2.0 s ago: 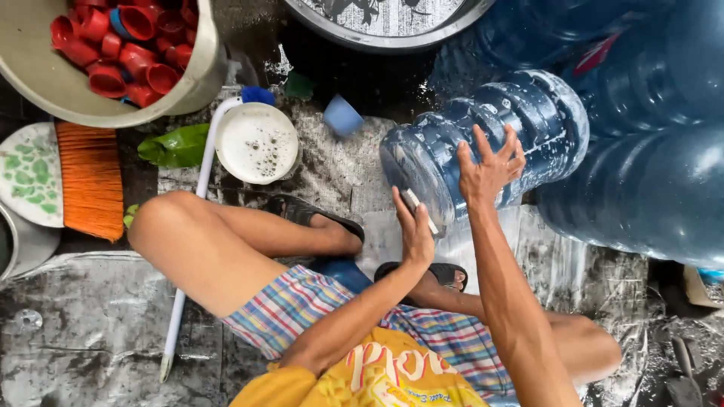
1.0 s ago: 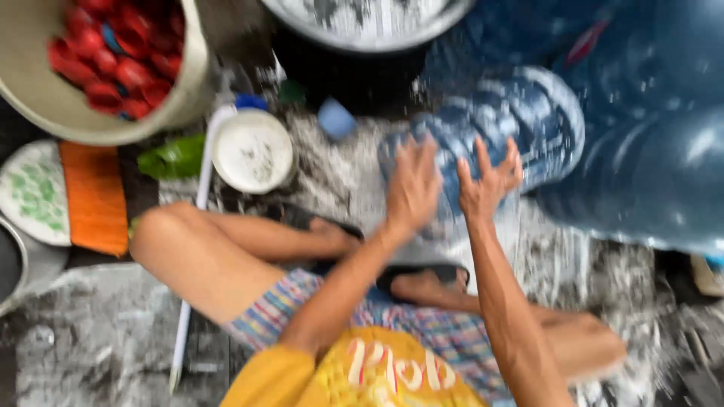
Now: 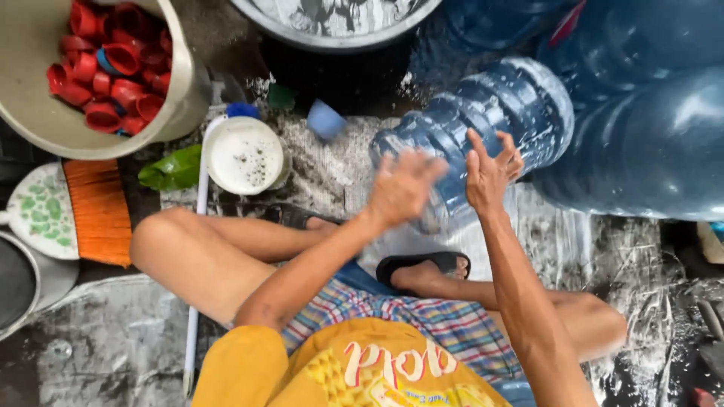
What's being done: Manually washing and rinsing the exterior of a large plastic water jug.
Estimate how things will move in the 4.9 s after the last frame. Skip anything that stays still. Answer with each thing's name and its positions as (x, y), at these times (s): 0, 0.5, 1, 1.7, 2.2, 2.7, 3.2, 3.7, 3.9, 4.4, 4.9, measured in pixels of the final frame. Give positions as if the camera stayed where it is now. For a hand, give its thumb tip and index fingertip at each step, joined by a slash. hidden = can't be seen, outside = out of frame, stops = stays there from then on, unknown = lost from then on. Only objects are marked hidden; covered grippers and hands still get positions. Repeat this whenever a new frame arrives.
large blue plastic water jug: (473, 138) (477, 140) (476, 144) (493, 180) (525, 223) (495, 202) (508, 178) (520, 156) (522, 152) (521, 153) (511, 173)
small hand scrub brush: hidden (406, 119) (376, 136) (422, 116) (472, 120) hidden hidden hidden hidden hidden hidden
left hand: (426, 183)/(444, 160) (407, 132)/(408, 106) (380, 130)/(378, 114) (424, 113)/(444, 96) (504, 123)/(475, 58) (556, 166)/(611, 132) (526, 109)/(582, 52) (516, 127)/(555, 116) (506, 207)/(565, 180) (509, 147)/(529, 128) (548, 144)/(605, 113)
right hand: (470, 153)/(468, 133) (457, 161)/(473, 139) (452, 171)/(517, 166) (549, 253)/(534, 228) (581, 260)/(630, 226) (565, 235)/(612, 197) (576, 199)/(629, 169) (597, 168)/(646, 140) (604, 159)/(657, 134) (596, 150)/(645, 121) (588, 158)/(617, 117)

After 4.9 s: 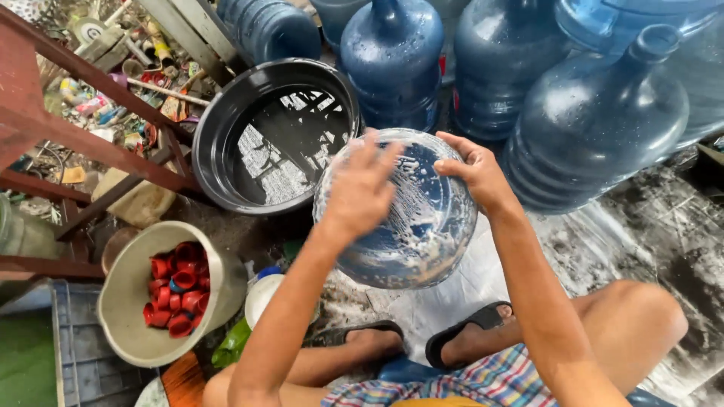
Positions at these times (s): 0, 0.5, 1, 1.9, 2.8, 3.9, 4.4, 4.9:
large blue plastic water jug: (398, 209) (413, 195) (392, 213) (395, 216) (405, 218) (408, 175) stops
small hand scrub brush: hidden (356, 156) (454, 163) (385, 120) hidden (361, 235) (308, 195) (398, 218)
left hand: (386, 181)/(399, 145) (369, 165)/(340, 125) (457, 180)/(462, 129) (388, 142)/(392, 107) (366, 198)/(374, 165) (375, 229)/(340, 200) (327, 191)/(283, 179) (412, 236)/(404, 197)
right hand: (434, 169)/(438, 133) (466, 161)/(500, 126) (429, 225)/(475, 174) (448, 222)/(481, 173) (460, 211)/(489, 171) (460, 138)/(482, 108) (447, 154)/(482, 124) (449, 162)/(491, 137)

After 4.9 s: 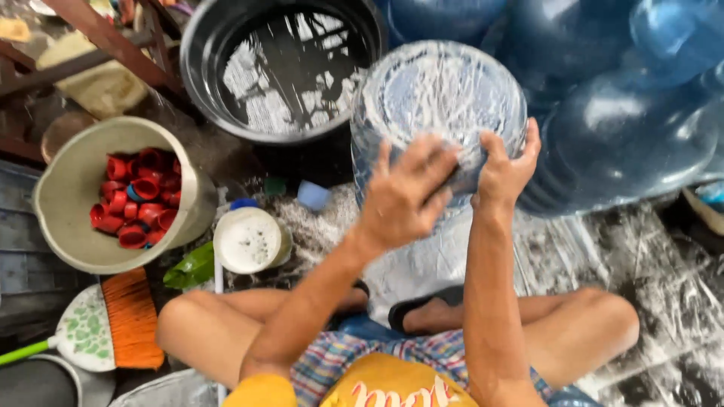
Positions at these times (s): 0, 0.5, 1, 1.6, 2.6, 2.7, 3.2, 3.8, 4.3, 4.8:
large blue plastic water jug: (437, 130) (425, 139) (429, 144) (427, 123) (434, 137) (442, 147) (457, 180) (409, 185) (399, 186) (400, 183)
small hand scrub brush: (441, 172) (400, 153) (361, 135) (355, 107) (368, 91) (368, 115) (381, 198) (419, 226) (426, 214) (411, 230)
left hand: (448, 193)/(458, 151) (422, 144)/(431, 120) (379, 142)/(359, 90) (366, 111)/(345, 82) (371, 91)/(362, 72) (376, 119)/(360, 91) (399, 204)/(372, 169) (436, 236)/(422, 209) (439, 223)/(439, 201) (421, 238)/(428, 219)
right hand: (486, 131)/(536, 117) (477, 129)/(525, 109) (471, 148)/(521, 133) (482, 97)/(521, 76) (509, 124)/(525, 84) (518, 128)/(520, 84) (545, 160)/(531, 132) (493, 165)/(502, 155) (463, 187)/(485, 178) (459, 178)/(485, 168)

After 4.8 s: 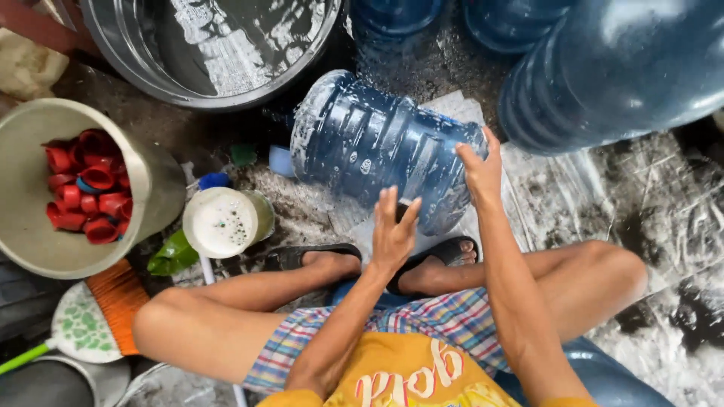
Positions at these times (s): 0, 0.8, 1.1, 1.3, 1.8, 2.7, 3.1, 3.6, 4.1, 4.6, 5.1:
large blue plastic water jug: (387, 150) (373, 142) (376, 142) (372, 138) (377, 138) (390, 145) (392, 128) (397, 129) (396, 141) (386, 157) (393, 149)
small hand scrub brush: (402, 210) hidden hidden hidden (447, 120) (291, 141) (288, 140) (286, 155) (277, 162) (299, 158) hidden
left hand: (413, 217)/(420, 199) (463, 151)/(459, 122) (450, 181)/(442, 153) (473, 133)/(463, 101) (460, 135)/(456, 106) (294, 128)/(279, 109) (288, 123)/(279, 117) (292, 139)/(265, 132) (283, 159)/(258, 133) (313, 160)/(283, 135) (478, 152)/(464, 119)
right hand: (453, 141)/(484, 125) (472, 139)/(477, 126) (469, 140)/(479, 128) (473, 138)/(479, 122) (475, 133)/(481, 124) (495, 158)/(477, 163) (438, 170)/(462, 162) (459, 133)/(472, 142) (470, 135)/(482, 152) (484, 158)/(479, 158) (489, 163)/(497, 150)

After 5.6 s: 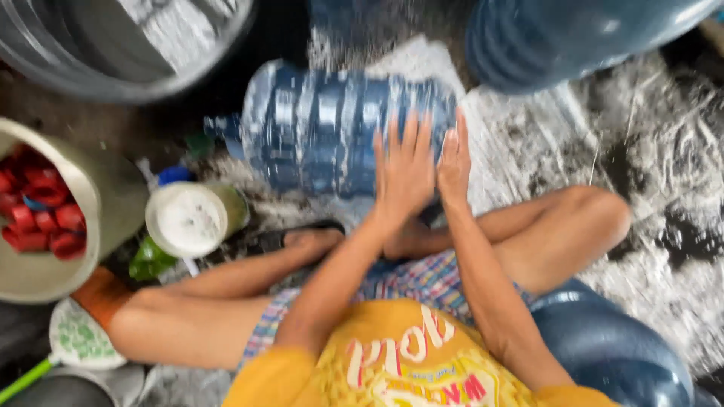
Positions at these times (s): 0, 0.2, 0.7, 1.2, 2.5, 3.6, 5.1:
large blue plastic water jug: (345, 132) (336, 124) (336, 135) (339, 141) (343, 140) (341, 157) (344, 142)
left hand: (430, 149)/(431, 115) (437, 86)/(429, 49) (393, 129)/(380, 94) (387, 70)/(379, 62) (339, 140)/(325, 110) (357, 87)/(350, 64) (317, 182)/(284, 160)
right hand: (449, 131)/(459, 111) (450, 118)/(457, 92) (432, 124)/(451, 103) (416, 136)/(447, 106) (416, 120)/(452, 92) (417, 158)/(448, 135) (422, 130)/(450, 104)

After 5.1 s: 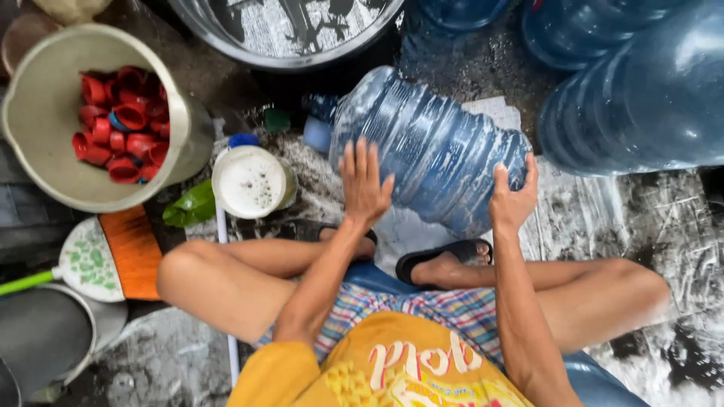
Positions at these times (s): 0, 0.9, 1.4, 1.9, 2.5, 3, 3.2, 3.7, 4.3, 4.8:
large blue plastic water jug: (425, 153) (423, 171) (422, 171) (435, 160) (444, 158) (439, 159) (440, 154) (439, 155) (436, 156) (434, 160)
small hand scrub brush: hidden (342, 131) (333, 181) (361, 191) (416, 72) hidden hidden hidden hidden (425, 210)
left hand: (394, 176)/(376, 146) (357, 139)/(335, 119) (351, 178)/(319, 161) (377, 193)/(346, 167) (427, 86)/(421, 72) (450, 122)/(444, 95) (454, 110)/(451, 80) (475, 127)/(476, 92) (486, 159)/(493, 120) (428, 213)/(444, 182)
right hand: (501, 163)/(532, 150) (491, 164)/(505, 167) (496, 178)/(530, 155) (508, 162)/(546, 153) (519, 168)/(552, 158) (507, 178)/(546, 168) (512, 175)/(551, 167) (507, 180)/(547, 173) (507, 177)/(547, 171) (505, 164)/(542, 156)

